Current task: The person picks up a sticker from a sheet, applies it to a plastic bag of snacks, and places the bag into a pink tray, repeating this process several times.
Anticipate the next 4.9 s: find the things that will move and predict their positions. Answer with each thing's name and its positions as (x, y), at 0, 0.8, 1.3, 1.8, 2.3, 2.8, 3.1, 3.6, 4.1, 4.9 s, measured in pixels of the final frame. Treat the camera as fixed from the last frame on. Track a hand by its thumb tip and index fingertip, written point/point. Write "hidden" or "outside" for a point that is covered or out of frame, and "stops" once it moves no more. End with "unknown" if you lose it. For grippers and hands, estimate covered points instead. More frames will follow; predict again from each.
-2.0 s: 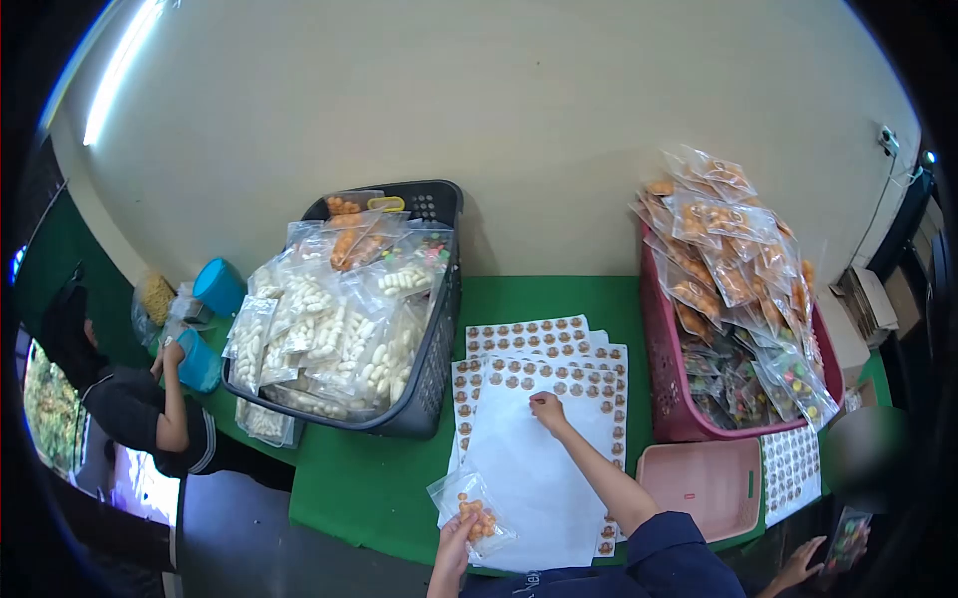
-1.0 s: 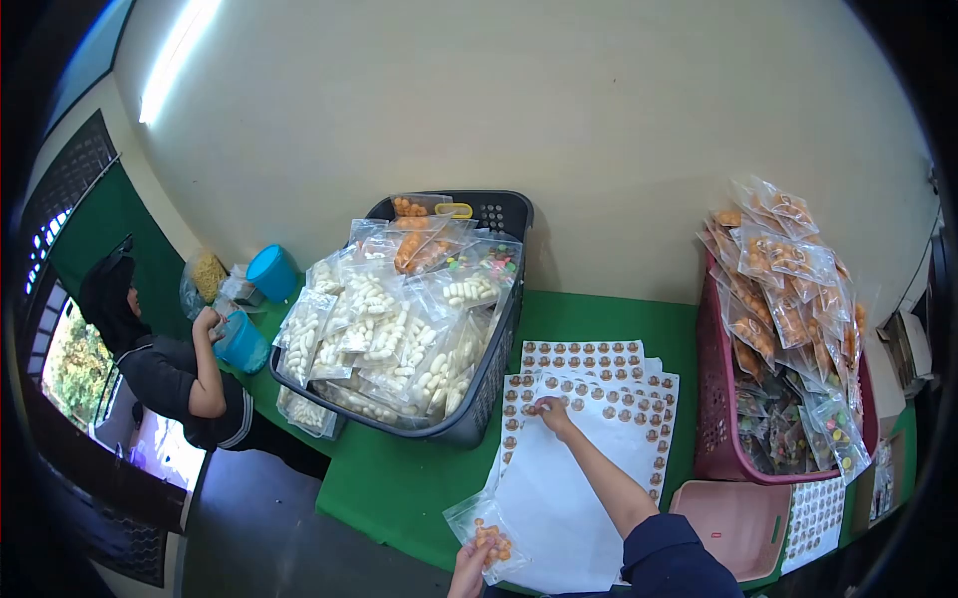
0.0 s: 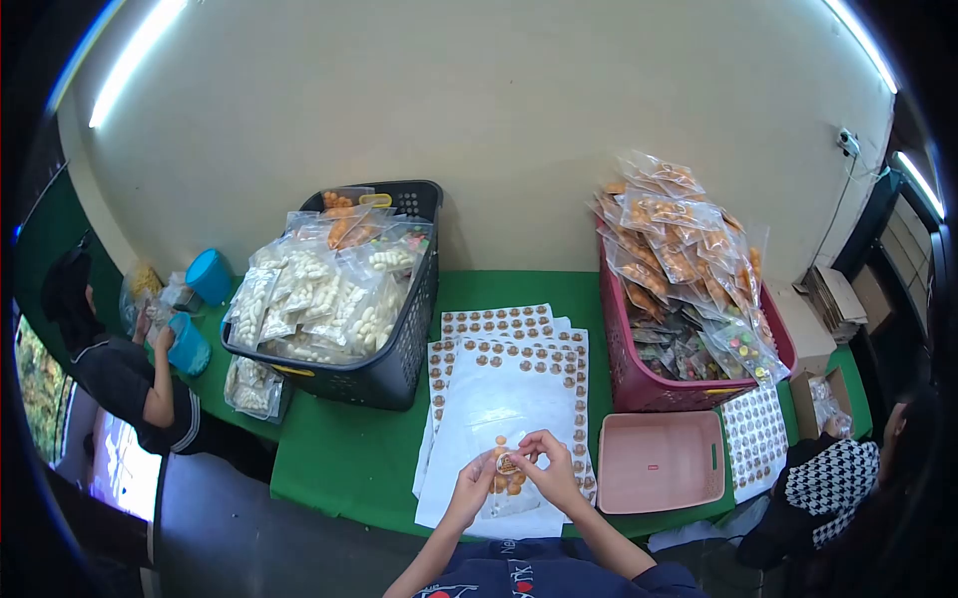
clear bag of orange snacks: (507, 468) (469, 440) (498, 450) (505, 476) (536, 455) (539, 456) (525, 445) (529, 453) (548, 445) (538, 439)
round brown sticker: (507, 462) (469, 438) (498, 452) hidden hidden hidden hidden hidden (553, 438) (538, 437)
left hand: (493, 458)/(503, 452) (473, 455)/(473, 430) (494, 449)/(497, 442) (504, 474)/(502, 466) (533, 446)/(529, 443) (530, 439)/(529, 439) (526, 431)/(523, 433) (530, 438)/(527, 442) (545, 448)/(543, 442) (530, 448)/(529, 441)
right hand: (513, 457)/(523, 447) (475, 429)/(482, 431) (506, 444)/(506, 444) (513, 469)/(510, 466) (539, 458)/(537, 452) (539, 459)/(539, 448) (534, 456)/(535, 441) (539, 455)/(539, 452) (559, 441)/(556, 446) (547, 433)/(539, 437)

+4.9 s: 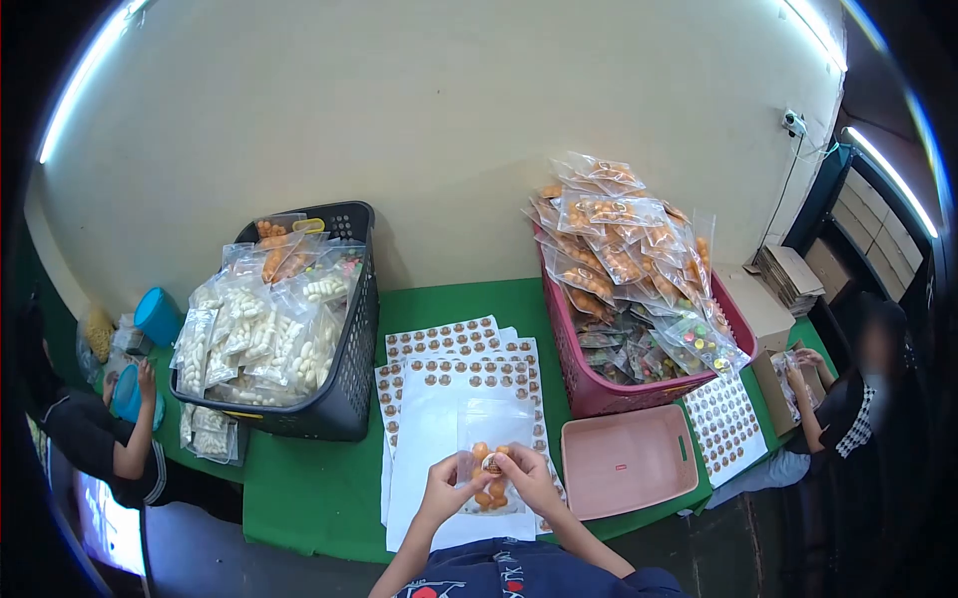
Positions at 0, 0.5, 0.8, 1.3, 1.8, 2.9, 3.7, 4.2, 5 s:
clear bag of orange snacks: (493, 463) (496, 448) (485, 443) (490, 453) (503, 458) (504, 477) (509, 520) (516, 514) (622, 447)
left hand: (486, 473)/(484, 466) (479, 440)/(482, 430) (472, 424)/(474, 422) (484, 438)/(485, 434) (484, 439)/(485, 437) (484, 474)/(495, 467) (498, 497)/(499, 489) (500, 490)/(504, 493) (621, 480)/(584, 435)
right hand: (501, 457)/(494, 461) (494, 458)/(496, 450) (492, 447)/(492, 432) (497, 437)/(495, 435) (522, 433)/(522, 430) (523, 458)/(524, 444) (517, 497)/(508, 491) (528, 491)/(519, 485) (650, 442)/(647, 417)

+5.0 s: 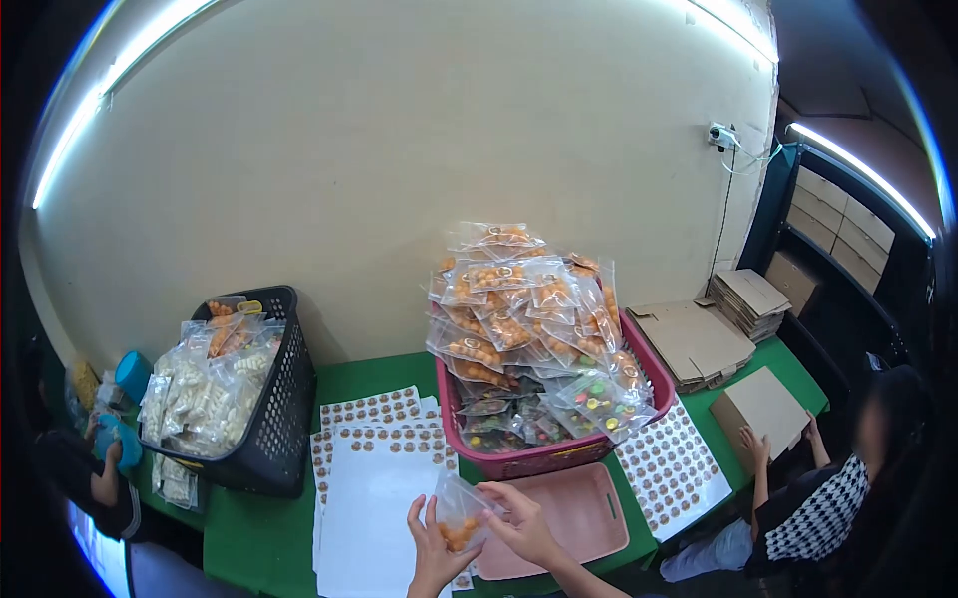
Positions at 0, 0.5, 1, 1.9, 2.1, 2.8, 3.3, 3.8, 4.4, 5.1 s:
clear bag of orange snacks: (460, 514) (520, 506) (540, 495) (523, 452) (595, 390) (577, 290) (560, 273) (541, 283) stops
round brown sticker: hidden hidden hidden (547, 454) (619, 389) (589, 288) (570, 270) hidden hidden hidden
left hand: (484, 545)/(431, 500) (517, 543)/(502, 514) (521, 524)/(525, 511) (551, 505)/(543, 493) (553, 498)/(536, 480) (515, 511)/(512, 503) (513, 514)/(507, 505) (520, 529)/(517, 519) (440, 565)/(441, 557) (274, 597)/(273, 591)
right hand: (486, 512)/(484, 487) (590, 495)/(584, 481) (623, 469)/(619, 446) (572, 485)/(564, 454) (639, 420)/(637, 397) (607, 298)/(608, 288) (584, 288)/(591, 270) (606, 323)/(600, 317) (537, 513)/(532, 514) (390, 528)/(384, 526)

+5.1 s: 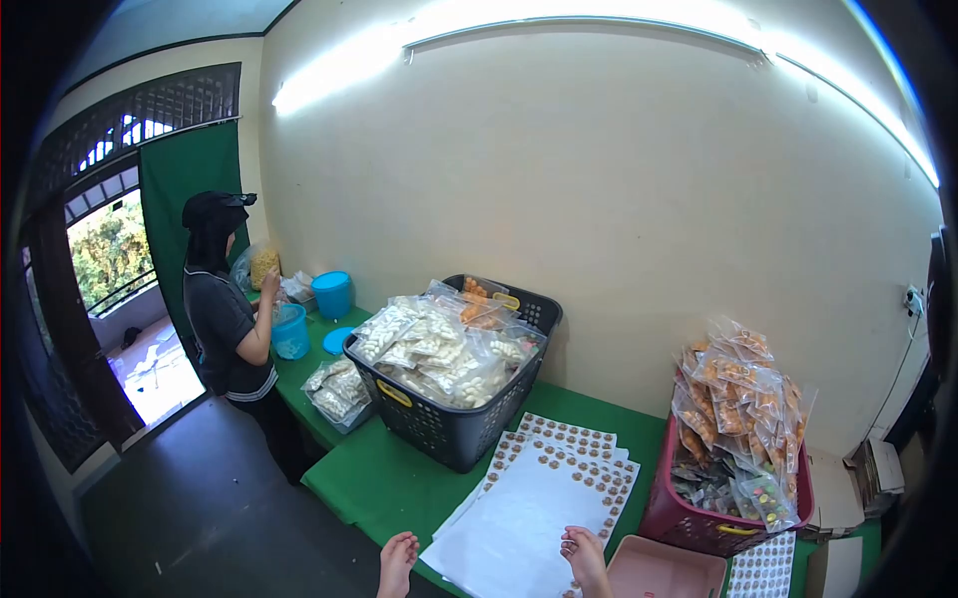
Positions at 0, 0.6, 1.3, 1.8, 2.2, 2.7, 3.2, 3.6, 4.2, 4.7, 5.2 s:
clear bag of orange snacks: (479, 311) (479, 311) (479, 311) (471, 309) (468, 282) (461, 402) (393, 482) (403, 524) (484, 507) (463, 500) (462, 505)
left hand: (407, 542)/(410, 537) (358, 520)/(363, 516) (389, 382)/(385, 364) (390, 386)/(386, 375) (392, 387)/(388, 373) (364, 431)/(364, 416) (356, 490)/(355, 459) (385, 520)/(386, 514) (480, 507)/(483, 508) (475, 505)/(473, 498) (473, 507)/(470, 503)
right hand: (573, 533)/(569, 530) (510, 508)/(507, 506) (499, 371)/(497, 370) (479, 301)/(489, 296) (475, 293)/(478, 288) (466, 436)/(471, 422) (396, 493)/(396, 485) (414, 513)/(428, 505) (506, 507)/(500, 512) (544, 462)/(548, 458) (544, 460)/(548, 455)

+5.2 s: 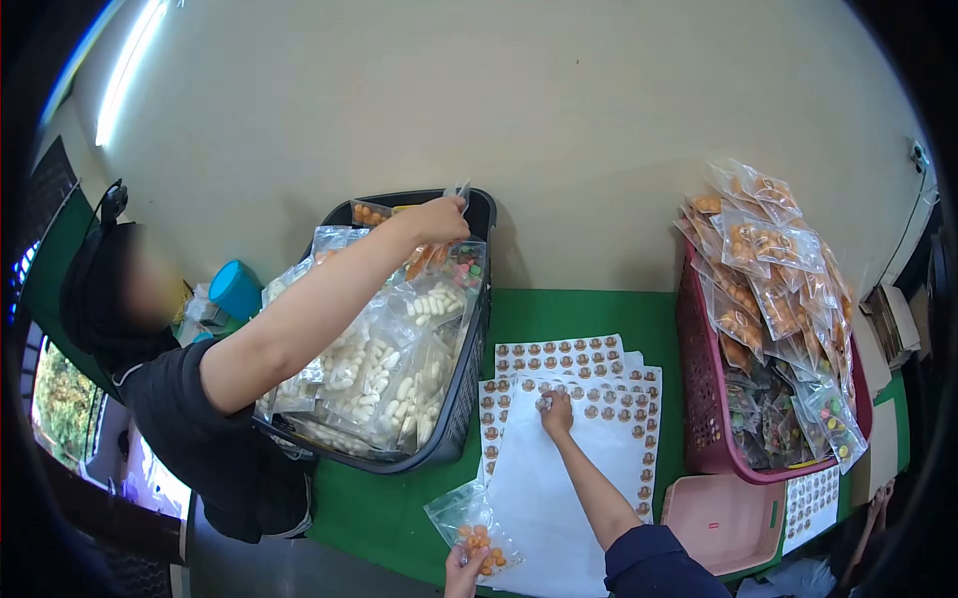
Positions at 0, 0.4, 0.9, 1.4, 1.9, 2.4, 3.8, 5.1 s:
clear bag of orange snacks: (472, 531) (478, 548) (484, 564) (505, 568) (522, 557) (535, 562) (571, 554) (587, 556)
round brown sticker: (545, 402) hidden hidden hidden hidden hidden (592, 583) (597, 573)
left hand: (485, 551)/(480, 538) (489, 566)/(486, 553) (494, 582)/(493, 570) (516, 587)/(512, 582) (530, 581)/(523, 576) (542, 582)/(536, 576) (561, 566)/(570, 556) (579, 565)/(584, 560)
right hand: (544, 406)/(546, 398) (547, 399)/(549, 393) (548, 400)/(550, 393) (541, 418)/(545, 406) (550, 436)/(546, 421) (559, 434)/(548, 417) (599, 571)/(606, 553) (601, 565)/(616, 552)

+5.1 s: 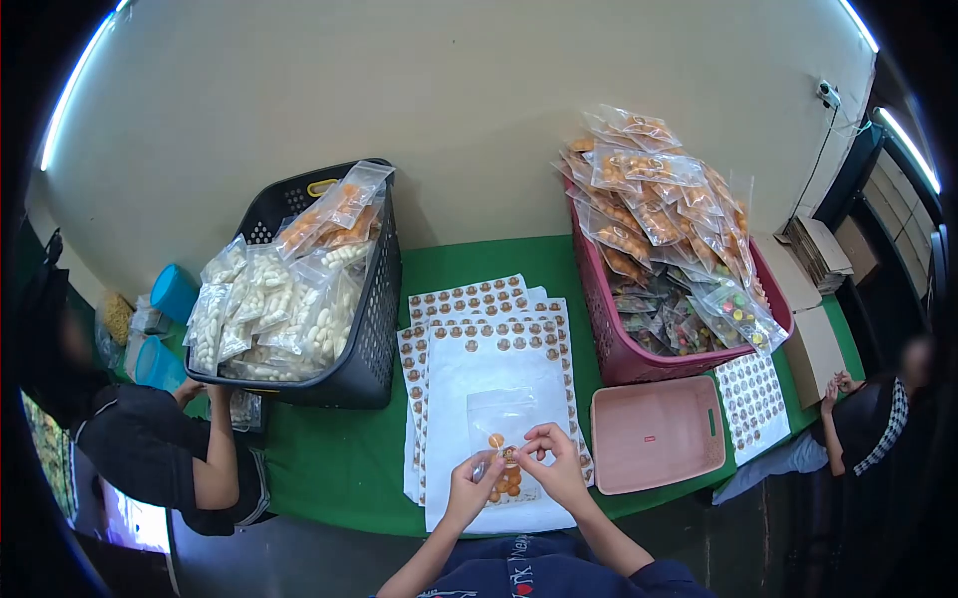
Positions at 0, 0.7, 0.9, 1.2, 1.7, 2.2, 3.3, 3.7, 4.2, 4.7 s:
clear bag of orange snacks: (503, 448) (493, 438) (496, 440) (492, 444) (470, 451) (436, 466) (429, 463) (459, 463) (544, 449) (580, 451)
left hand: (499, 460)/(505, 458) (489, 447)/(495, 447) (495, 451)/(499, 447) (491, 446)/(495, 443) (471, 449)/(473, 444) (428, 444)/(436, 444) (416, 467)/(423, 462) (450, 472)/(452, 466) (537, 457)/(538, 460) (570, 452)/(573, 455)
right hand: (517, 453)/(529, 439) (512, 447)/(531, 423) (511, 454)/(523, 428) (509, 455)/(510, 441) (485, 441)/(484, 441) (439, 451)/(439, 449) (429, 464)/(428, 459) (463, 458)/(461, 454) (548, 460)/(545, 455) (587, 467)/(582, 457)

